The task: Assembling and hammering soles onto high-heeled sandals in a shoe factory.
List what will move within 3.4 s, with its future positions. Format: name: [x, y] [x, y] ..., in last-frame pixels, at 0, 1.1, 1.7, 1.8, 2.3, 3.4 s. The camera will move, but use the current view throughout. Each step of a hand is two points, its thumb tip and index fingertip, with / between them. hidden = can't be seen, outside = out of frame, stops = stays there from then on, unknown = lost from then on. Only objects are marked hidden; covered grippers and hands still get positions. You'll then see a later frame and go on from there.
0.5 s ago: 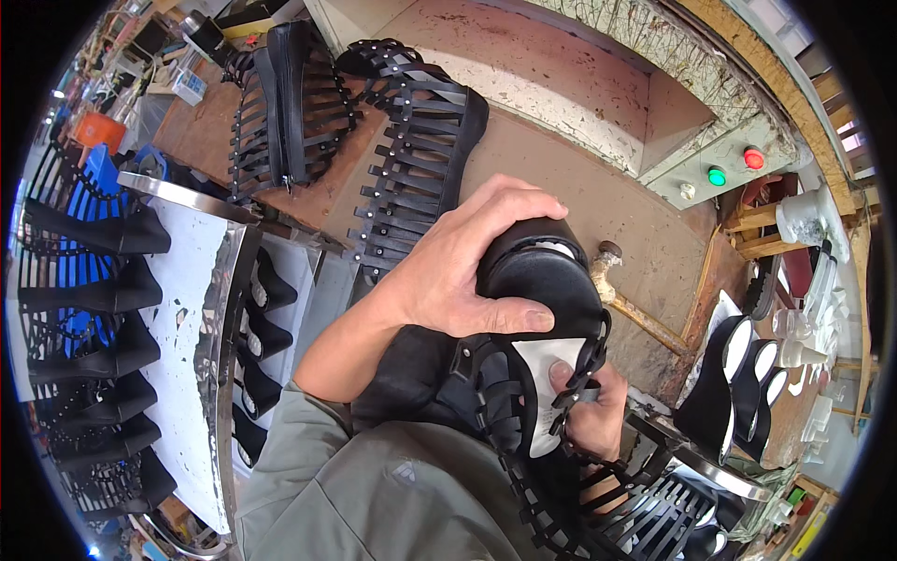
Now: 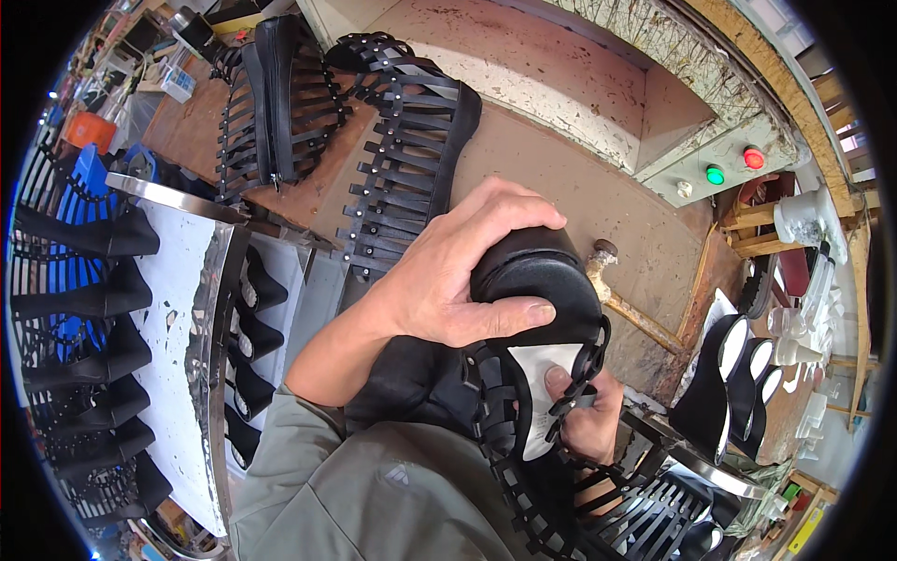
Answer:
black strappy platform sandal: [538, 356] [530, 362] [557, 363] [558, 363] [548, 380] [512, 384]
left hand: [539, 324]/[552, 220] [541, 335]/[565, 252] [541, 362]/[600, 239] [540, 362]/[601, 240] [533, 362]/[607, 273] [515, 359]/[521, 294]
right hand: [541, 378]/[548, 370] [550, 386]/[543, 366] [559, 373]/[556, 358] [559, 369]/[557, 357] [552, 386]/[560, 377] [528, 369]/[535, 336]

